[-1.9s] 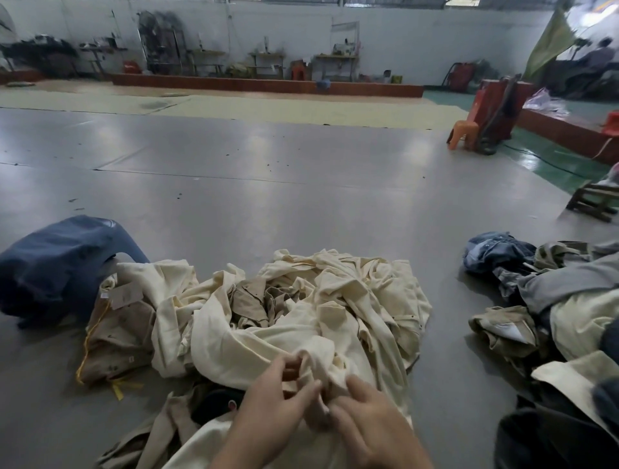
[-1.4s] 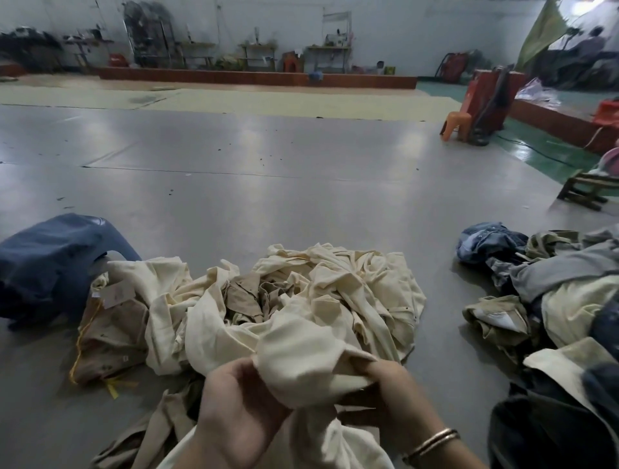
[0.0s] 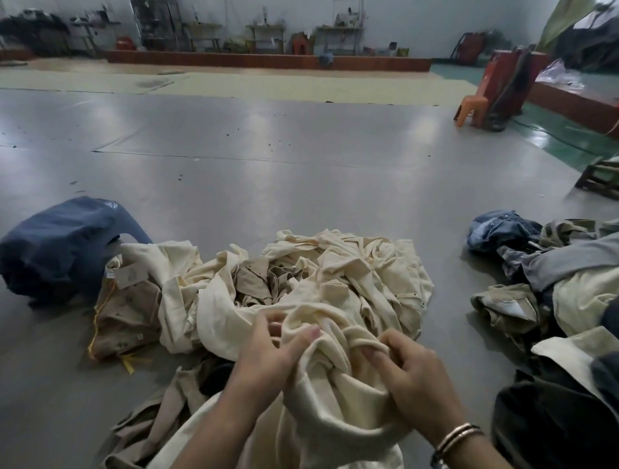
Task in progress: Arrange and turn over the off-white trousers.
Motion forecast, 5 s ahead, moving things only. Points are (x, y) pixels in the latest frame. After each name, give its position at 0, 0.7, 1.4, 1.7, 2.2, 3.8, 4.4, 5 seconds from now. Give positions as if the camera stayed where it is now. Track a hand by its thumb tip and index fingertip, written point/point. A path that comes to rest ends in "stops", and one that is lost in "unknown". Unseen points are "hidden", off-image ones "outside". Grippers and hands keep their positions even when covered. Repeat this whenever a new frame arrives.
off-white trousers: (334, 392) (367, 390) (343, 377) (352, 387) (354, 398) (322, 346) (331, 380) (351, 349)
left hand: (323, 329)/(303, 323) (333, 349)/(362, 355) (278, 352)/(289, 317) (356, 363)/(343, 325) (360, 340)/(332, 370) (298, 358)/(284, 349) (299, 359)/(319, 360) (227, 313)/(206, 306)
right hand: (359, 350)/(371, 367) (399, 306)/(378, 322) (431, 307)/(446, 326) (406, 319)/(422, 341) (354, 338)/(378, 327) (369, 169)/(356, 171) (343, 422)/(372, 418) (475, 298)/(433, 287)

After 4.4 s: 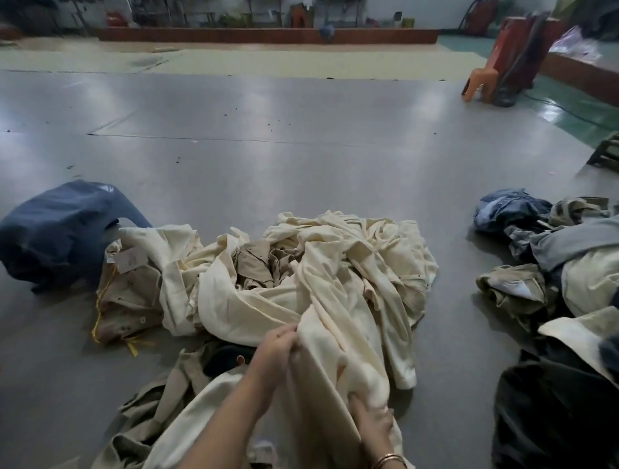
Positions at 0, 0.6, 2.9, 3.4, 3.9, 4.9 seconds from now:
off-white trousers: (334, 363) (354, 332) (451, 390) (433, 371) (347, 357) (379, 358)
left hand: (300, 342)/(320, 343) (225, 296)/(203, 289) (433, 354)/(431, 357) unknown
right hand: (346, 402)/(375, 398) (488, 278)/(441, 267) unknown

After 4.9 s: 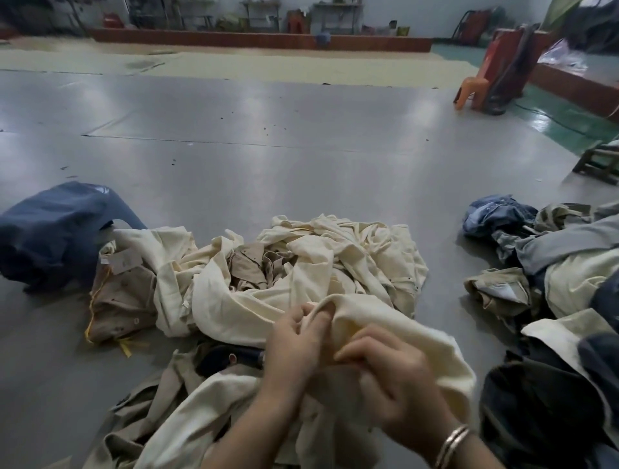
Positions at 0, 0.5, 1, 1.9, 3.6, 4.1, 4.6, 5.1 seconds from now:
off-white trousers: (363, 353) (352, 368) (340, 384) (358, 363) hidden hidden hidden (345, 341)

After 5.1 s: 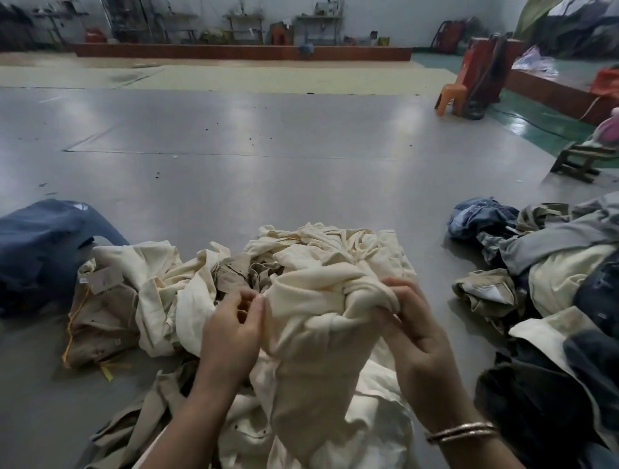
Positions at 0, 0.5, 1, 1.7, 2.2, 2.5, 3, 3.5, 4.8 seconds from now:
off-white trousers: (324, 358) (321, 370) (311, 386) (331, 395) (323, 389) (318, 370) (340, 396) (300, 389) (296, 341)
left hand: (260, 292)/(262, 303) (255, 295)/(281, 296) (274, 298)/(281, 314) (343, 349)/(324, 345) (276, 291)/(316, 304) (249, 286)/(243, 289) (355, 372)/(327, 386) (253, 310)/(236, 282) (246, 369)/(217, 392)
right hand: (370, 307)/(361, 301) (363, 333)/(368, 321) (341, 329)/(338, 319) (357, 317)/(345, 324) (355, 320)/(353, 296) (435, 269)/(420, 288) (409, 276)/(406, 305) (353, 455)/(354, 432) (345, 393)/(374, 378)

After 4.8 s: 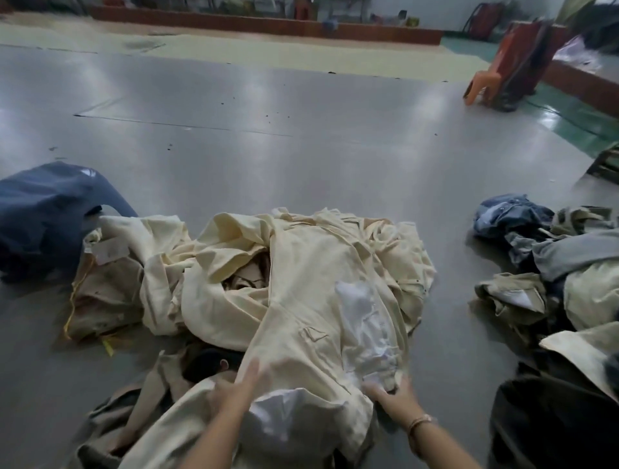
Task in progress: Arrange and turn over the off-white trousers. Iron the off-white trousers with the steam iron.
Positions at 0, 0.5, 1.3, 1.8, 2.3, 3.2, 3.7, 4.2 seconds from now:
off-white trousers: (309, 334) (306, 320) (300, 297) (306, 294) (295, 297) hidden hidden hidden
black handheld steam iron: (214, 364) (214, 364) (214, 364) (239, 366) (409, 314) hidden hidden hidden

